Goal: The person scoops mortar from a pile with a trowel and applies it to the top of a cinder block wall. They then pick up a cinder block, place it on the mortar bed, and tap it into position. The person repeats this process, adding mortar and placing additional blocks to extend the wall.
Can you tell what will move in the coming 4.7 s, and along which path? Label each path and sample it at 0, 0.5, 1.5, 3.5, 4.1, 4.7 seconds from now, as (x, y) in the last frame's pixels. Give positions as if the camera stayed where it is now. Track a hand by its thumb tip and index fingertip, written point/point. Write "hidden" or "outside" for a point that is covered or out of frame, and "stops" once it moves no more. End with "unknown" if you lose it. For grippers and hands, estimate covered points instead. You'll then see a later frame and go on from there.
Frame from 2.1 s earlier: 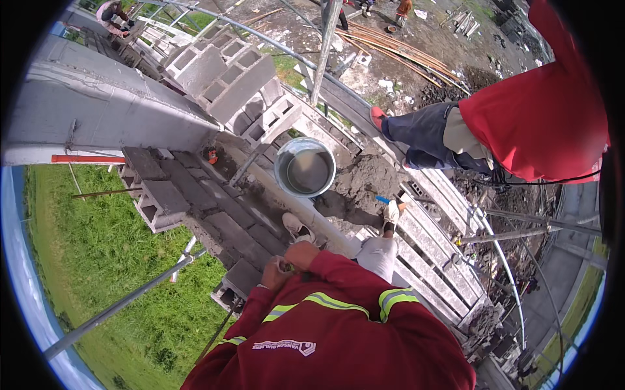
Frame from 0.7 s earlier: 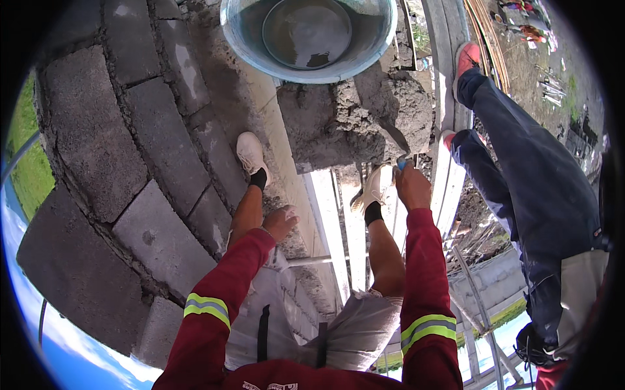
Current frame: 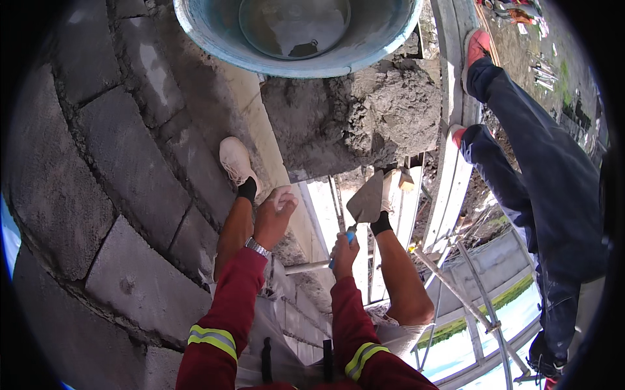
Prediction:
blue-handled metal trowel: (359, 213) (367, 163) (339, 171) hidden hidden hidden
right hand: (340, 233)/(342, 236) (351, 172)/(359, 179) (327, 175)/(331, 181) unknown

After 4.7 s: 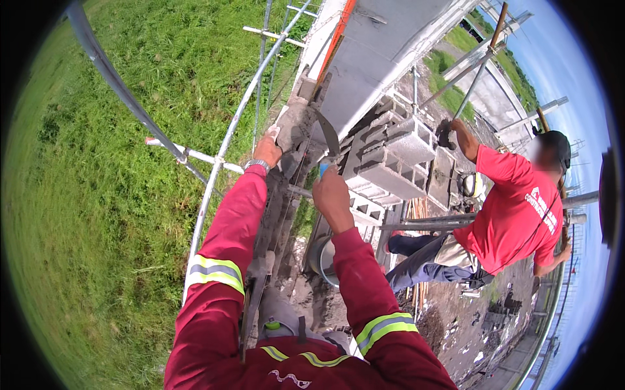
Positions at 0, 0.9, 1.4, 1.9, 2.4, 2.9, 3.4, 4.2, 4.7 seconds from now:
blue-handled metal trowel: (330, 149) (339, 150) (330, 146) (323, 156) (328, 137) (311, 131) (323, 136) (334, 167) (334, 180)
left hand: (274, 144)/(278, 128) (279, 147)/(270, 132) (279, 142)/(269, 124) (277, 138)/(281, 123) (275, 138)/(278, 119) (274, 141)/(276, 124) (274, 137)/(279, 122) (276, 139)/(267, 136) (276, 139)/(265, 140)
right hand: (323, 178)/(332, 170) (336, 183)/(345, 170) (323, 173)/(333, 165) (324, 186)/(332, 174) (337, 164)/(337, 156) (330, 149)/(330, 151) (337, 160)/(336, 162) (324, 183)/(325, 187) (323, 199)/(325, 202)

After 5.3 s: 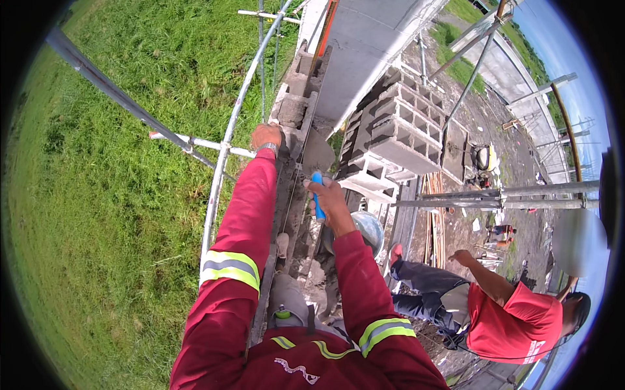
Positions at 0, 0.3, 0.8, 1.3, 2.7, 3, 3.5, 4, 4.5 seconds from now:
blue-handled metal trowel: (317, 165) (316, 168) (324, 192) (338, 229) (354, 246) (353, 249) (364, 277) (380, 317) (363, 313)
left hand: (274, 122)/(266, 130) (276, 121)/(267, 130) (276, 122)/(268, 130) (277, 126)/(266, 125) (278, 125)/(269, 123) (280, 124)/(269, 119) (242, 95)/(233, 84) unknown
right hand: (307, 183)/(312, 188) (308, 187)/(312, 191) (316, 210)/(319, 214) (332, 247)/(334, 249) (349, 262)/(350, 266) (346, 266)/(348, 270) (358, 293)/(360, 295) (376, 326)/(377, 329) (362, 326)/(366, 326)

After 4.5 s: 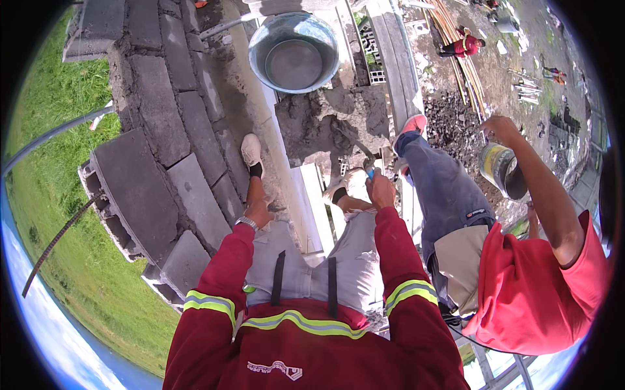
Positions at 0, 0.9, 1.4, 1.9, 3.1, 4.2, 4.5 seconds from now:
blue-handled metal trowel: (365, 155) (344, 160) (328, 141) (342, 167) (116, 13) hidden hidden
left hand: (275, 211)/(271, 195) (257, 208)/(244, 192) (251, 207)/(237, 194) (264, 198)/(243, 183) (152, 226)/(154, 197) unknown
right hand: (370, 177)/(378, 175) (331, 175)/(336, 177) (317, 149)/(322, 152) (332, 180)/(338, 183) (130, 53)/(137, 55) unknown

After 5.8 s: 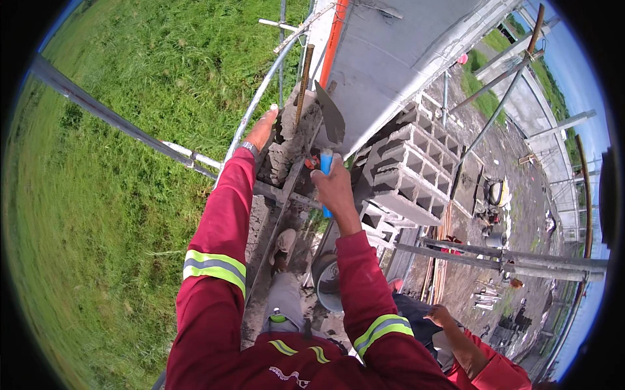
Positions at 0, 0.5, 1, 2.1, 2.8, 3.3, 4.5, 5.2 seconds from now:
blue-handled metal trowel: (331, 135) (332, 150) (334, 151) (320, 163) (318, 177) (319, 164) hidden (325, 114)
left hand: (277, 106)/(278, 108) (270, 108)/(271, 111) (275, 114)/(275, 135) (281, 133)/(271, 114) (276, 149)/(274, 129) (275, 124)/(274, 116) (272, 122)/(272, 121) (280, 123)/(276, 116)
right hand: (315, 174)/(324, 168) (336, 184)/(342, 175) (348, 181)/(351, 170) (321, 195)/(330, 194) (328, 217)/(335, 199) (335, 186)/(337, 174) (288, 168)/(289, 163) (346, 129)/(348, 130)

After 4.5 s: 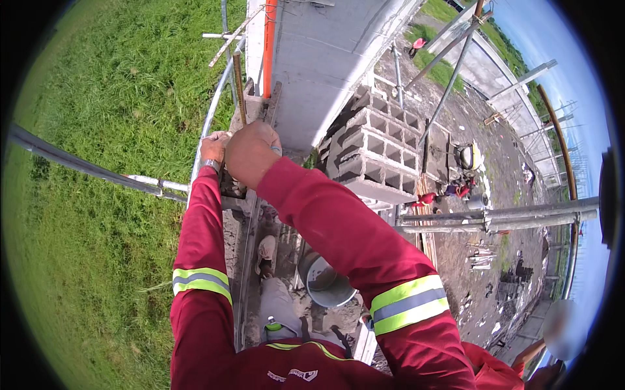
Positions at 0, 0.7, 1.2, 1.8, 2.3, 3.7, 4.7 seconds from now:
blue-handled metal trowel: hidden (271, 116) (267, 91) (308, 101) (372, 325) (341, 292) (345, 299)
left hand: (226, 135)/(226, 133) (233, 134)/(228, 128) (232, 134)/(228, 130) (226, 129)/(219, 124) (320, 289)/(306, 271) (274, 353)/(274, 349) (302, 340)/(298, 334)
right hand: (247, 177)/(247, 172) (294, 126)/(296, 127) (285, 90)/(283, 94) (345, 136)/(348, 126) (365, 341)/(365, 339) (333, 321)/(340, 313) (346, 309)/(349, 305)

